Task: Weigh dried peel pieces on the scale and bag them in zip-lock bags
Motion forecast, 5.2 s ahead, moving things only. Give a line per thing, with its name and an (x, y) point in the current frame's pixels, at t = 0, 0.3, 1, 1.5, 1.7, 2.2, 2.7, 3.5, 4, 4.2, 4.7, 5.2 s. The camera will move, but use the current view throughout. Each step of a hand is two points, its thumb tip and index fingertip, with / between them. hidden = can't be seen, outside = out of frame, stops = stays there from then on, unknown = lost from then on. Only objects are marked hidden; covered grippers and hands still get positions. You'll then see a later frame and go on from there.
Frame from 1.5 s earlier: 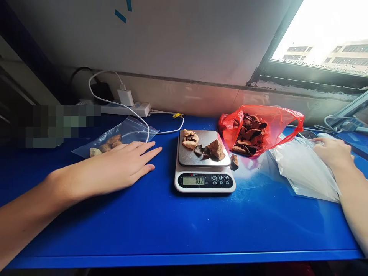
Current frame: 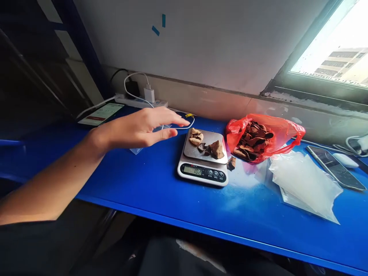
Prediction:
clear zip-lock bag: hidden (231, 211) (197, 205) (167, 206) (154, 206) (168, 163) (175, 167) (167, 172) (168, 169) (169, 173) stops
small dark dried peel: (203, 148) (203, 148) (203, 148) (203, 148) (203, 148) (203, 148) (203, 148) (203, 148) (203, 148) (203, 148) (203, 148) (198, 154)
left hand: (178, 133)/(190, 126) (182, 128)/(197, 128) (181, 164)/(182, 170) (168, 149)/(150, 165) (177, 137)/(174, 140) (192, 189)/(196, 130) (187, 176)/(193, 135) (170, 184)/(168, 145) (174, 185)/(179, 152) (173, 186)/(180, 156) (173, 186)/(182, 156) (171, 186)/(181, 160)

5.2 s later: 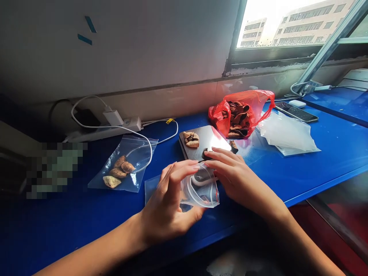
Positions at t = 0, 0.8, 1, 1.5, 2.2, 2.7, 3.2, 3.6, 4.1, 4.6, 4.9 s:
clear zip-lock bag: (185, 190) (184, 187) (183, 188) (177, 181) (197, 183) (196, 205) (210, 199) (207, 195) (216, 178) (214, 183) (214, 186)
pale curled dried peel: (191, 140) (188, 136) (197, 145) (194, 169) (199, 162) (193, 177) (197, 176) (198, 178) (204, 175) (205, 192) (206, 195)
broad brown dried peel: hidden hidden hidden hidden (196, 181) (196, 202) (209, 202) (210, 208) (224, 198) (225, 202) (227, 203)
small dark dried peel: (205, 154) hidden hidden hidden hidden hidden (188, 208) (189, 206) (195, 205) (195, 217) (196, 221)
left hand: (200, 202)/(201, 170) (200, 200)/(198, 168) (200, 198)/(195, 167) (200, 190)/(181, 158) (183, 157)/(167, 141) (185, 163)/(179, 169) (194, 174)/(183, 177) (196, 174)/(194, 181) (192, 173)/(188, 180) (194, 181)/(191, 187) (192, 180)/(189, 185)
right hand: (220, 168)/(202, 164) (203, 154)/(186, 146) (202, 155)/(191, 153) (213, 171)/(200, 175) (218, 151)/(222, 162) (213, 163)/(208, 162) (220, 150)/(215, 146) (223, 149)/(216, 145) (235, 140)/(233, 135) (231, 142)/(228, 139) (227, 144)/(224, 141)

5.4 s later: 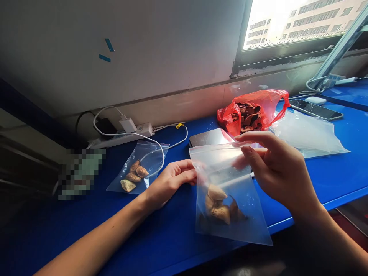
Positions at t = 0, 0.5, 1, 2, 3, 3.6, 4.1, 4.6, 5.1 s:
clear zip-lock bag: (228, 193) (225, 194) (209, 185) (216, 173) (219, 198) (238, 223) (240, 223) (222, 201) (145, 138)
pale curled dried peel: (216, 199) (213, 203) (200, 193) (208, 184) (212, 204) (235, 232) (235, 233) (217, 208) (150, 147)
broad brown dried peel: (236, 212) (233, 216) (217, 206) (223, 197) (228, 213) (254, 240) (253, 240) (238, 214) (161, 147)
small dark dried peel: (203, 222) hidden hidden (194, 199) hidden hidden hidden hidden hidden
left hand: (203, 171)/(206, 172) (198, 168)/(205, 169) (193, 158)/(181, 160) (193, 160)/(187, 170) (191, 160)/(186, 167) (204, 181)/(198, 192) (201, 178)/(204, 188) (182, 167)/(185, 178) (115, 121)/(118, 126)
right hand: (241, 150)/(236, 143) (240, 156)/(230, 142) (226, 173)/(216, 148) (239, 166)/(228, 152) (234, 173)/(220, 170) (200, 178)/(203, 183) (205, 181)/(207, 185) (221, 156)/(220, 159) (262, 113)/(259, 117)

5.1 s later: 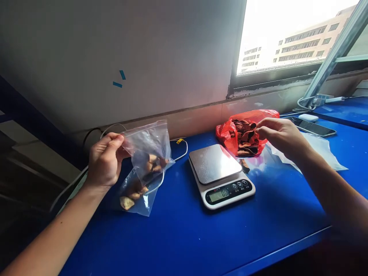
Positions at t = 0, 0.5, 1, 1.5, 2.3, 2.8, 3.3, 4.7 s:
clear zip-lock bag: (148, 153) (118, 160) (138, 171) (141, 169) stops
pale curled dried peel: (152, 163) (117, 168) hidden hidden hidden hidden hidden hidden
long orange-brown dried peel: hidden hidden hidden (252, 136) (229, 152) (222, 156) (220, 163) (213, 161)
left hand: (124, 139)/(125, 143) (107, 134)/(102, 131) (170, 174)/(171, 168) stops
right hand: (258, 131)/(256, 134) (249, 134)/(246, 134) (247, 135)/(248, 133) (257, 134)/(250, 132) (236, 147)/(233, 147) (232, 149)/(230, 152) (228, 154)/(225, 155) (218, 165)/(212, 163)

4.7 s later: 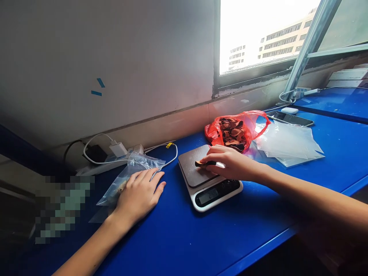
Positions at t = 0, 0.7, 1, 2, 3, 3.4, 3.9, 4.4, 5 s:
long orange-brown dried peel: (201, 163) (206, 170) (206, 170) (206, 170) (207, 161) (204, 160) (199, 164) stops
dark curled dried peel: hidden hidden hidden hidden hidden hidden hidden (234, 123) (217, 138)
left hand: (162, 181)/(164, 174) (161, 182)/(163, 174) (161, 182)/(164, 174) (163, 182)/(164, 174) (200, 164)/(206, 157) (203, 169)/(207, 163) (174, 188)/(175, 177) (178, 191)/(181, 182) (178, 191)/(182, 182)
right hand: (206, 167)/(200, 166) (237, 127)/(235, 130) (228, 136)/(228, 136) (228, 138)/(225, 136) (225, 139)/(224, 139) (225, 138)/(225, 139) (225, 139)/(227, 139) (233, 127)/(234, 123) (219, 143)/(216, 137)

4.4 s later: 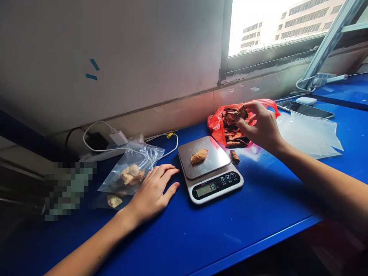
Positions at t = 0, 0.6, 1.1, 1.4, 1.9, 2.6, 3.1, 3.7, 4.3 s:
dark curled dried peel: (240, 113) (219, 129) (214, 135) (217, 138) (211, 148) (207, 149) stops
small tan dried peel: hidden hidden hidden hidden hidden hidden hidden (218, 140) (206, 160)
right hand: (238, 119)/(239, 114) (220, 135)/(217, 129) (218, 140)/(213, 132) (220, 144)/(208, 136) (210, 151)/(208, 144) (242, 122)/(240, 126) (235, 137)/(233, 140) (223, 140)/(222, 143) (211, 158)/(206, 163)

